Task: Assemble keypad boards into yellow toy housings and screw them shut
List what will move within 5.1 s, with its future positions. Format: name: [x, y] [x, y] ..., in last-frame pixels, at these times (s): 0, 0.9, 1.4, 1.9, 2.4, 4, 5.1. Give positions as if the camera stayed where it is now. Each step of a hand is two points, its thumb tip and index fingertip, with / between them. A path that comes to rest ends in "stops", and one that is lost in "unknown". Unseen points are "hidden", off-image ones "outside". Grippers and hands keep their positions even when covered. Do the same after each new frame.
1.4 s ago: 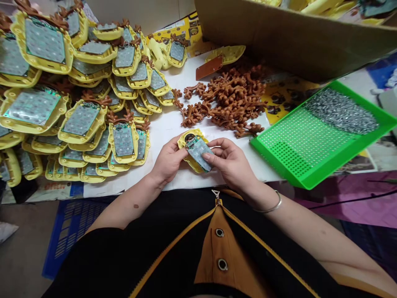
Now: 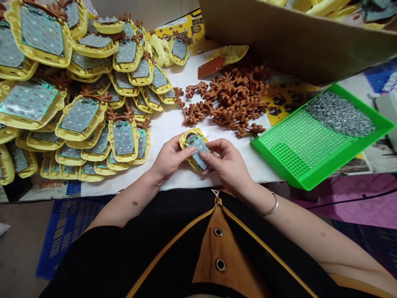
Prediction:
yellow toy housing: [194, 151] [197, 162] [207, 161] [208, 159] [209, 156] [209, 155] [246, 164]
grey keypad circuit board: [198, 153] [199, 162] [207, 161] [207, 162] [210, 158] [209, 156] [244, 167]
left hand: [198, 148]/[197, 136] [203, 158]/[204, 148] [219, 158]/[213, 145] [218, 160]/[215, 146] [222, 149]/[216, 142] [226, 151]/[217, 142] [269, 165]/[255, 154]
right hand: [198, 152]/[207, 147] [196, 173]/[194, 145] [201, 172]/[207, 141] [214, 162]/[213, 148] [215, 155]/[211, 141] [212, 154]/[213, 143] outside

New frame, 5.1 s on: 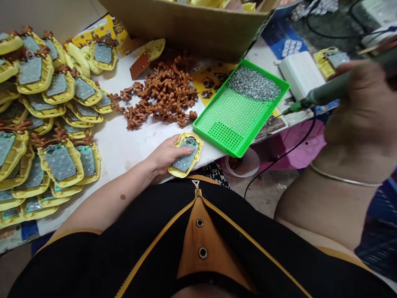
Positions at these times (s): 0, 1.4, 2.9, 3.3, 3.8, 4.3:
yellow toy housing: [185, 155] [192, 150] [191, 154] [190, 152] [191, 151] [183, 145]
grey keypad circuit board: [185, 157] [192, 153] [191, 156] [190, 154] [191, 153] [183, 146]
electric screwdriver: [347, 84] [298, 64] [265, 94] [312, 56] [305, 50] [282, 114]
left hand: [199, 151]/[193, 143] [206, 144]/[199, 139] [203, 147]/[199, 140] [203, 146]/[198, 141] [203, 145]/[199, 139] [191, 137]/[184, 131]
right hand: [351, 66]/[368, 59] [240, 88]/[246, 78] [206, 128]/[208, 112] [238, 87]/[252, 73] [231, 88]/[235, 79] [241, 121]/[256, 111]

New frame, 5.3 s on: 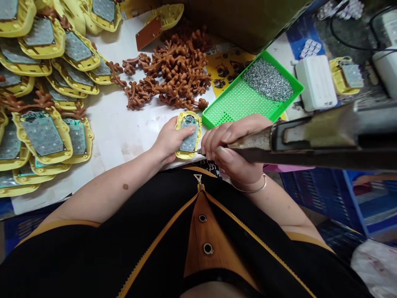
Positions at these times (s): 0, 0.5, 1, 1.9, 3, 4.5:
yellow toy housing: [188, 135] [185, 140] [123, 146] [122, 152] [143, 152] [150, 169]
grey keypad circuit board: [188, 137] [185, 143] [122, 148] [121, 155] [142, 156] [149, 172]
electric screwdriver: [327, 129] [322, 141] [361, 130] stops
brown plastic antler piece: hidden hidden hidden hidden [161, 117] [164, 151]
left hand: [199, 129]/[191, 121] [194, 133]/[189, 125] [128, 136]/[127, 130] [122, 142]/[123, 132] [152, 147]/[147, 133] [163, 169]/[165, 153]

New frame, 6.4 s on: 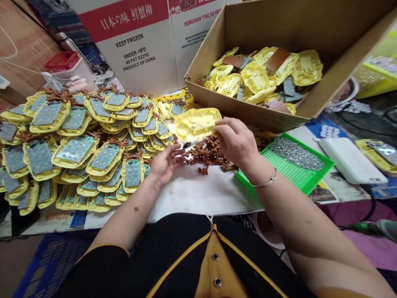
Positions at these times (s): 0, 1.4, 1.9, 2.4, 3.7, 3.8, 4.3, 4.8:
yellow toy housing: [197, 125] [182, 155] hidden hidden [193, 184] stops
grey keypad circuit board: hidden [208, 190] hidden hidden [216, 204] [216, 205] [213, 204] [211, 205]
small round black speaker: [187, 146] hidden hidden hidden [202, 173] [202, 172] [203, 174] [201, 177]
left hand: [175, 141]/[183, 146] [187, 184]/[185, 120] unknown
right hand: [217, 131]/[210, 135] [203, 179]/[185, 177] [211, 186]/[213, 187] [210, 204]/[207, 195] [212, 174]/[202, 170] [212, 175]/[203, 170] [205, 181]/[202, 173] [207, 186]/[197, 180]

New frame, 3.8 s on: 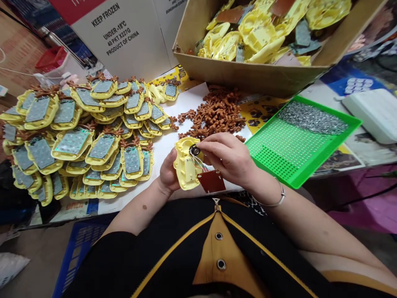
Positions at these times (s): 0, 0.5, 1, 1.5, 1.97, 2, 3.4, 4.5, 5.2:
yellow toy housing: [188, 163] [189, 163] [190, 165] [191, 167] [192, 168] [191, 168] [192, 174] [194, 174] [199, 175]
grey keypad circuit board: [212, 181] [209, 181] [206, 182] [206, 186] [208, 182] [208, 182] [205, 145] [216, 155] [215, 157]
small round black speaker: [194, 150] [196, 152] [193, 154] [197, 154] [195, 157] [196, 157] [193, 161] [195, 161] [202, 163]
left hand: [177, 146]/[192, 144] [183, 153]/[193, 147] [185, 153]/[197, 150] [186, 154]/[199, 154] [200, 156]/[199, 161] [201, 157]/[199, 161] [204, 165]/[198, 159] [202, 164]/[200, 159] [205, 169]/[205, 161]
right hand: [205, 151]/[194, 147] [199, 158]/[194, 151] [201, 164]/[189, 158] [198, 156]/[199, 149] [198, 159]/[198, 154] [197, 159]/[198, 154] [200, 143]/[202, 140] [216, 155]/[213, 149] [209, 157]/[206, 154]

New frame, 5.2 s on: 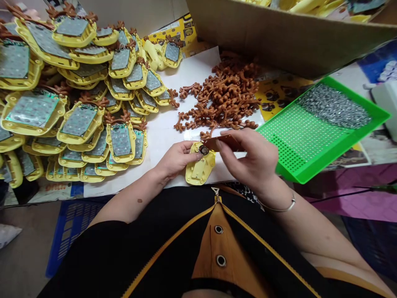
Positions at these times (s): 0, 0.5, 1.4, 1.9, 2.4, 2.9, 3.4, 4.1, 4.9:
yellow toy housing: [200, 163] [201, 162] [202, 163] [202, 162] [200, 156] [200, 156] [199, 153] stops
grey keypad circuit board: [225, 144] [227, 135] [229, 140] [217, 144] [206, 154] [203, 157] stops
small round black speaker: [204, 150] [204, 148] [206, 149] [203, 146] [198, 140] stops
left hand: [208, 156]/[207, 147] [208, 156]/[205, 145] [213, 152]/[208, 143] [208, 151]/[206, 142] [204, 148]/[200, 141] [204, 147]/[200, 140] [202, 147]/[198, 140] stops
right hand: [217, 144]/[212, 140] [222, 130]/[223, 129] [227, 135]/[226, 136] [215, 147]/[209, 137] [213, 159]/[199, 152] [209, 163]/[197, 158] [207, 162]/[193, 158] [210, 161]/[196, 154] [207, 162]/[198, 157]

